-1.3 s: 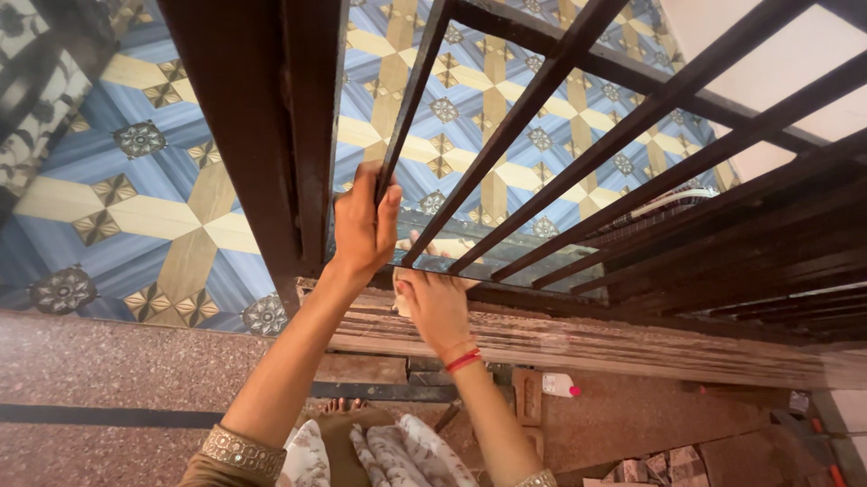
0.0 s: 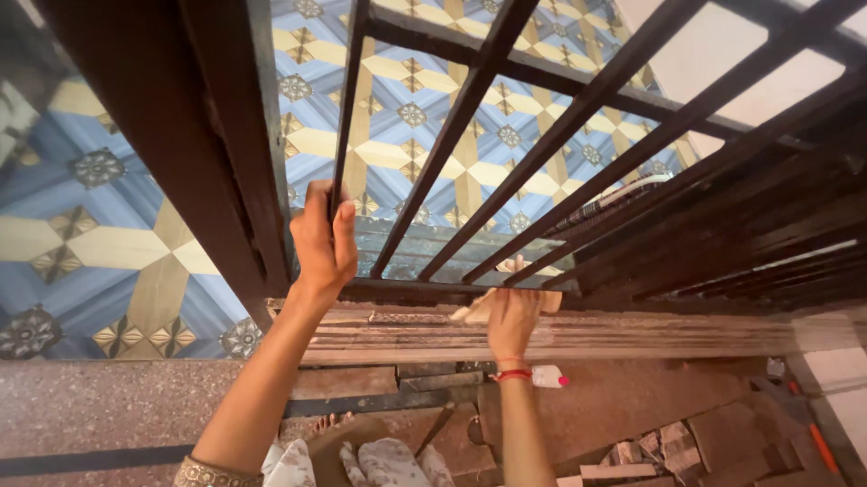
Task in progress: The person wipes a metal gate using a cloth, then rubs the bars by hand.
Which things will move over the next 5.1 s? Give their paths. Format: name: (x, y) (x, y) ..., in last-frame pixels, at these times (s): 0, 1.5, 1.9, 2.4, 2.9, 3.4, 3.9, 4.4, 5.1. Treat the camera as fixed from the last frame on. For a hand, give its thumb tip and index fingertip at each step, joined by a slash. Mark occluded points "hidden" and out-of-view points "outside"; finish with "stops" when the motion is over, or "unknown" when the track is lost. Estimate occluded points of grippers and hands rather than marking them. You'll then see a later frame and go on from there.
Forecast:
beige cloth: (504, 303) (625, 218) (529, 200) (477, 250) (715, 226) (599, 196) (537, 266) (725, 174) (626, 230)
right hand: (500, 289)/(504, 272) (657, 224)/(675, 201) (529, 201)/(527, 183) (473, 264)/(469, 249) (716, 218)/(733, 199) (574, 211)/(573, 192) (534, 276)/(526, 261) (687, 180)/(700, 150) (602, 234)/(609, 216)

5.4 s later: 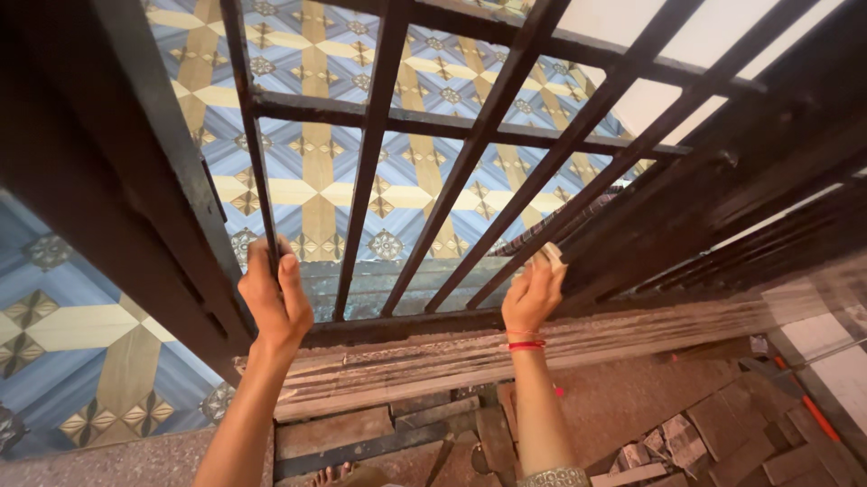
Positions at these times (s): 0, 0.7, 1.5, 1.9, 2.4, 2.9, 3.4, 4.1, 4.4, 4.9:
beige cloth: (550, 256) (621, 292) (601, 253) (567, 282) (479, 398) (454, 412) (438, 408) (478, 245) (446, 306) (417, 381)
left hand: (288, 253)/(289, 250) (292, 253)/(293, 251) (288, 256)/(289, 253) (291, 256)/(292, 251) (290, 260)/(291, 255) (285, 260)/(285, 256) (287, 265)/(289, 265) (276, 263)/(278, 260) (279, 264)/(281, 262) (330, 333)/(301, 317)
right hand: (530, 265)/(534, 245) (608, 292)/(609, 271) (575, 253)/(576, 236) (546, 288)/(546, 273) (485, 383)/(484, 371) (455, 408)/(456, 392) (457, 392)/(458, 370) (466, 261)/(472, 233) (439, 322)/(435, 298) (454, 358)/(433, 337)

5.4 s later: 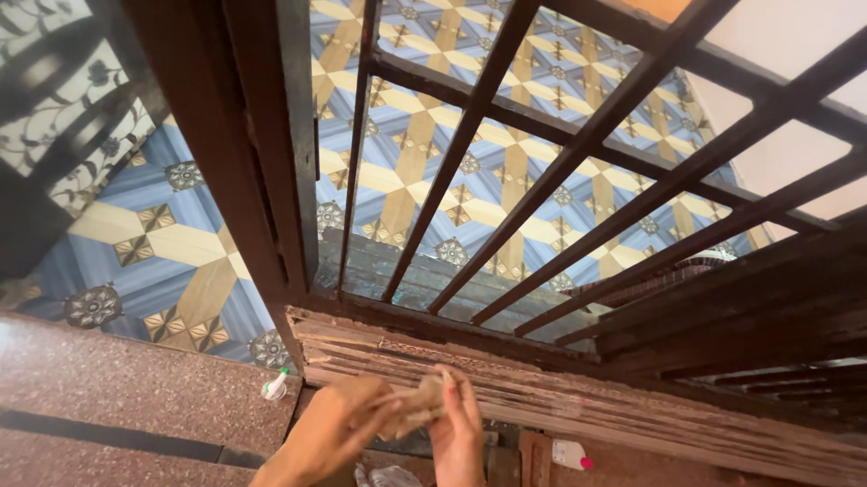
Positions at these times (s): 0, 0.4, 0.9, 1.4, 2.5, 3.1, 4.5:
beige cloth: (413, 406) (392, 412) (349, 345) (331, 177) (414, 249) (389, 251) (451, 177)
left hand: (388, 410)/(381, 406) (375, 394)/(366, 400) (289, 353)/(282, 348) (331, 245)/(303, 169) (344, 316)/(364, 226) (379, 274)/(388, 230) (440, 210)/(422, 142)
right hand: (444, 391)/(439, 369) (416, 413)/(430, 377) (408, 353)/(406, 332) (361, 241)/(379, 158) (452, 309)/(474, 229) (409, 272)/(408, 220) (478, 222)/(483, 140)

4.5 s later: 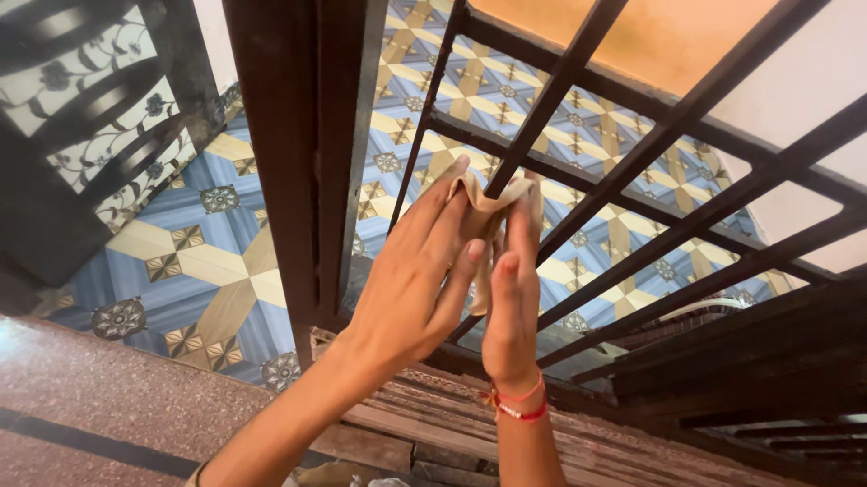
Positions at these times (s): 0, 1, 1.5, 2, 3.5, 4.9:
beige cloth: (488, 216) (409, 327) (410, 456) (391, 470) (426, 397) (594, 224)
left hand: (476, 245)/(462, 184) (395, 331)/(395, 317) (390, 478)/(390, 471) (379, 472)/(382, 468) (378, 397)/(374, 379) (546, 226)/(569, 190)
right hand: (512, 257)/(516, 184) (412, 357)/(422, 320) (437, 448)/(431, 443) (435, 462)/(437, 453) (466, 418)/(481, 397) (608, 228)/(619, 212)

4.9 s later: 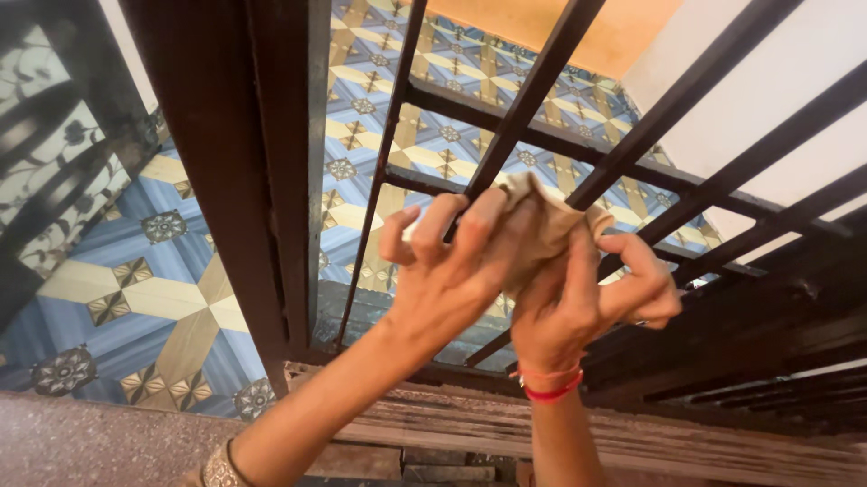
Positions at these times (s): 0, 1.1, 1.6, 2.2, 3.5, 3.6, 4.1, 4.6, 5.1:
beige cloth: (549, 227) (516, 261) (393, 186) (504, 312) (718, 303) (699, 312) (778, 315) (711, 316) (581, 376)
left hand: (503, 234)/(521, 197) (475, 259)/(469, 251) (392, 200)/(393, 165) (455, 359)/(452, 341) (413, 277)/(378, 247) (414, 275)/(382, 243) (411, 270)/(397, 241) (424, 271)/(404, 249) (420, 269)/(410, 246)
right hand: (563, 230)/(572, 213) (541, 269)/(537, 265) (407, 185)/(419, 152) (533, 319)/(520, 321) (706, 295)/(719, 273) (712, 317)/(719, 294) (782, 302)/(802, 294) (704, 311)/(727, 299) (568, 378)/(580, 361)

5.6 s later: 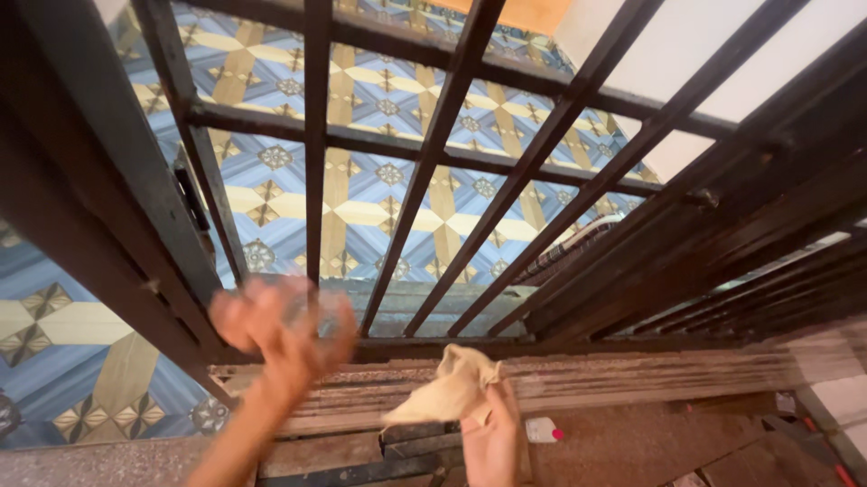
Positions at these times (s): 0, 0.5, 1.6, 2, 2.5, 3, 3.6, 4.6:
beige cloth: (450, 388) (396, 409) (363, 344) (358, 332) (358, 317) (351, 327) (360, 338) (427, 335)
left hand: (344, 286)/(325, 280) (397, 412)/(377, 409) (334, 346)/(326, 334) (342, 339)/(340, 321) (352, 336)/(349, 304) (279, 308)/(263, 291) (252, 256)/(139, 247) (251, 258)/(149, 244)
right hand: (494, 390)/(489, 365) (400, 436)/(410, 403) (390, 353)/(393, 340) (359, 353)/(373, 324) (345, 340)/(361, 310) (347, 332)/(365, 318) (357, 339)/(366, 336) (426, 347)/(424, 321)

